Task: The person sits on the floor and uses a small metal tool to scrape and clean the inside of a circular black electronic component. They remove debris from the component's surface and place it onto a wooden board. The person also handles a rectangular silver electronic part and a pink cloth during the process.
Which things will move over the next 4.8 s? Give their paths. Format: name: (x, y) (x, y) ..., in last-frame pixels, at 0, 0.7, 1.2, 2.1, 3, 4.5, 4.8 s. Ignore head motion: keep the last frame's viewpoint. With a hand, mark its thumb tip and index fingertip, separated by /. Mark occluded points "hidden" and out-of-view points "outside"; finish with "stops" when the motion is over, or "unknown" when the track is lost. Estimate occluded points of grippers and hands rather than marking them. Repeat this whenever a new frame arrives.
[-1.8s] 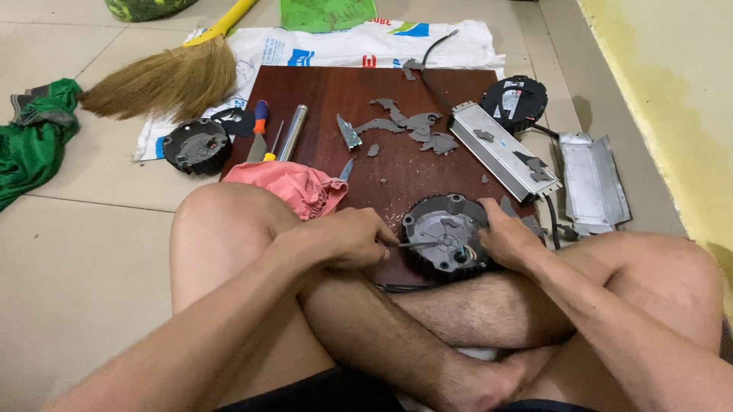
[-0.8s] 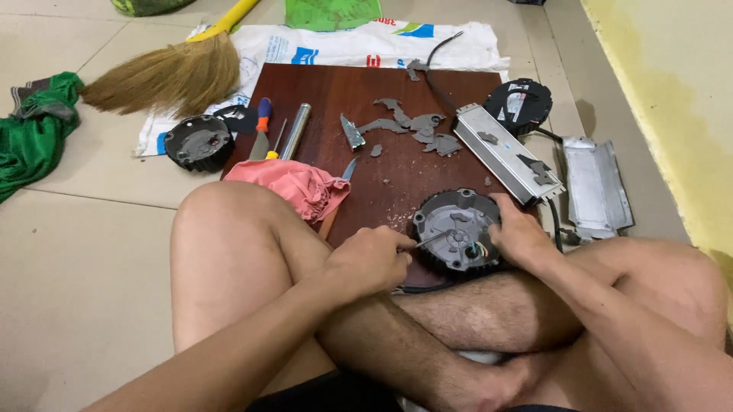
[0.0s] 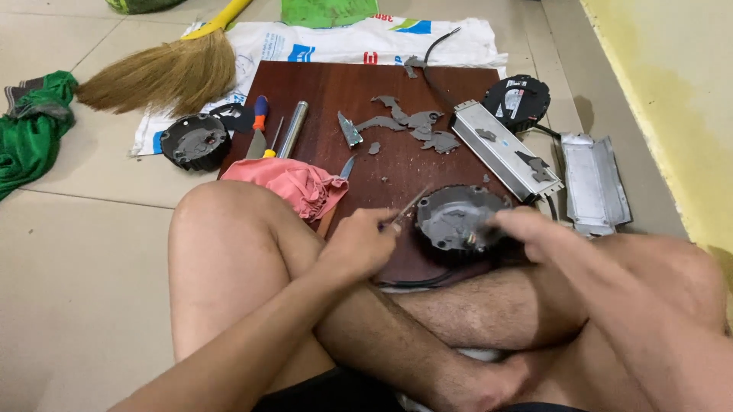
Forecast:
round black finned housing with grey interior and wires: (460, 222) (447, 165) (468, 163) (472, 224) (462, 231) (451, 235) (452, 234)
thin metal screwdriver with dark blue handle: (396, 219) (392, 212) (396, 212) (423, 253) (420, 236) (409, 246) (412, 244)
left hand: (394, 229)/(404, 218) (392, 223)/(395, 211) (394, 220)/(398, 205) (405, 266)/(404, 269) (412, 259)/(417, 256) (399, 259)/(406, 260) (403, 250)/(411, 251)
right hand: (477, 229)/(490, 224) (476, 167)/(465, 155) (504, 176)/(497, 149) (504, 222)/(497, 189) (503, 223)/(504, 196) (491, 226)/(491, 203) (488, 226)/(488, 204)

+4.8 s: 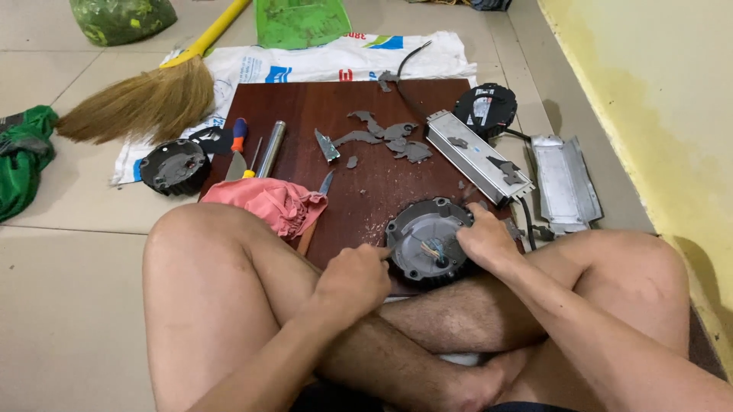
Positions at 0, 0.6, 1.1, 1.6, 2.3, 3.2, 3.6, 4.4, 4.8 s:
round black finned housing with grey interior and wires: (431, 240) (430, 237) (430, 235) (429, 236) (432, 229) (432, 229) (428, 230) (434, 212) (430, 230)
thin metal screwdriver with dark blue handle: (388, 254) (393, 257) (405, 256) (401, 252) (414, 244) (433, 248) (427, 245) (420, 250) (408, 240)
left hand: (380, 260)/(388, 261) (377, 281)/(389, 250) (397, 293)/(403, 261) (389, 282)/(401, 265) (423, 254)/(420, 247) (433, 252)/(438, 248) (433, 254)/(437, 250) (414, 249)/(427, 245) (411, 256)/(425, 249)
right hand: (463, 231)/(463, 210) (470, 242)/(476, 203) (472, 242)/(478, 204) (476, 246)/(478, 206) (471, 236)/(473, 204) (468, 236)/(470, 206) (464, 229)/(469, 207) (456, 224)/(468, 204) (459, 210)/(466, 200)

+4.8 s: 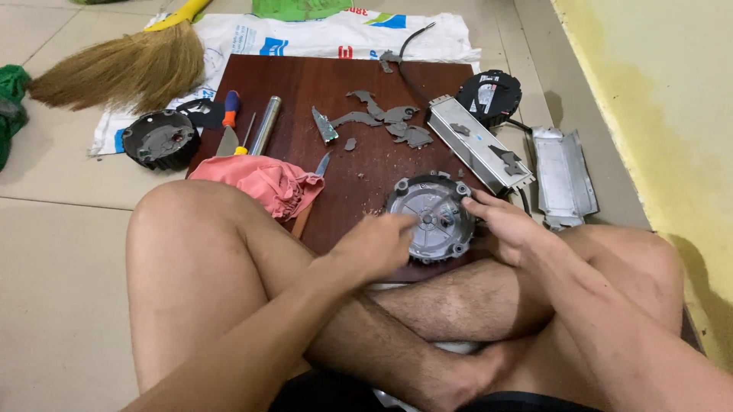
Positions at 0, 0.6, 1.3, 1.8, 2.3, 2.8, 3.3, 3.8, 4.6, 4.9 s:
round black finned housing with grey interior and wires: (431, 219) (428, 217) (428, 221) (424, 224) (422, 224) (417, 221) (419, 224) stops
thin metal screwdriver with dark blue handle: (410, 228) (406, 234) (385, 247) (391, 253) (396, 259) (390, 255) (376, 252) (408, 265) hidden hidden
left hand: (413, 244)/(427, 237) (395, 257)/(406, 247) (367, 246)/(386, 251) (405, 258)/(405, 266) (366, 271)/(368, 275) (361, 260)/(361, 268) (356, 254)/(369, 258) (382, 269)/(386, 274) (373, 281)/(379, 287) (379, 287)/(383, 296)
right hand: (462, 199)/(468, 190) (465, 188)/(468, 192) (472, 190)/(472, 193) (450, 222)/(458, 199) (460, 220)/(466, 198) (452, 220)/(458, 202) (454, 228)/(461, 199) (451, 222)/(457, 199) (453, 227)/(452, 212) (455, 227)/(454, 211)

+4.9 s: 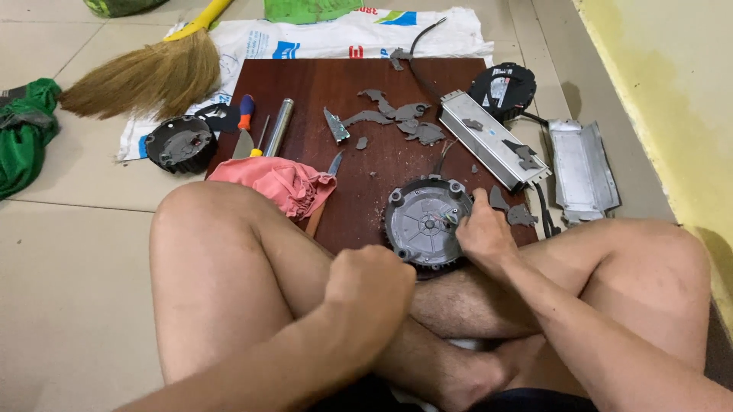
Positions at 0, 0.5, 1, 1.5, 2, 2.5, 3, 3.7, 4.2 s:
round black finned housing with grey interior and wires: (428, 223) (429, 225) (429, 223) (430, 225) (431, 224) (466, 191) (460, 188) stops
thin metal screwdriver with dark blue handle: hidden (391, 262) (404, 265) (414, 271) (406, 267) (376, 193) (400, 231) (410, 236) (413, 235)
left hand: (389, 283)/(394, 292) (359, 271)/(368, 269) (377, 272)/(376, 271) (384, 283)/(393, 285) (372, 286)/(389, 281) (368, 212)/(377, 201) (393, 241)/(396, 238) (394, 256)/(398, 259) (400, 257)/(405, 255)
right hand: (466, 222)/(465, 206) (466, 225)/(469, 200) (462, 222)/(466, 199) (465, 218)/(469, 197) (472, 222)/(469, 202) (487, 207)/(507, 199) stops

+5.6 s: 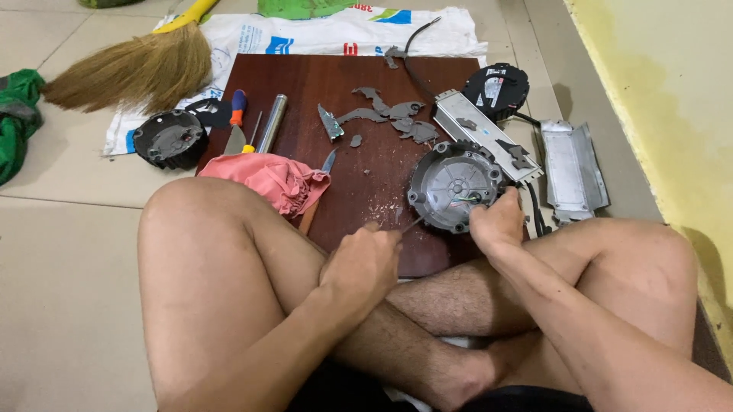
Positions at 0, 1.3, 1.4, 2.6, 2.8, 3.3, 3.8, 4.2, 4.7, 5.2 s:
round black finned housing with grey interior and wires: (455, 187) (452, 190) (444, 191) (423, 203) (423, 204) (449, 200) (448, 196) stops
thin metal screwdriver with dark blue handle: (402, 232) (399, 235) (395, 229) (378, 219) (380, 222) (382, 219) (374, 215) (364, 196) (376, 207) (380, 224)
left hand: (395, 248)/(398, 252) (392, 246)/(397, 246) (386, 238)/(392, 238) (378, 222)/(380, 218) (378, 226)/(380, 221) (379, 223)/(382, 221) (375, 220)/(377, 216) (364, 201)/(364, 196) (370, 224)/(371, 211) (374, 234)/(365, 222)
right hand: (482, 210)/(503, 194) (479, 209)/(500, 192) (466, 212)/(486, 194) (439, 244)/(455, 185) (454, 221)/(463, 200) (463, 224)/(473, 199) (465, 218)/(473, 189) (468, 218)/(483, 187) (456, 205)/(480, 199) (446, 197)/(469, 199)

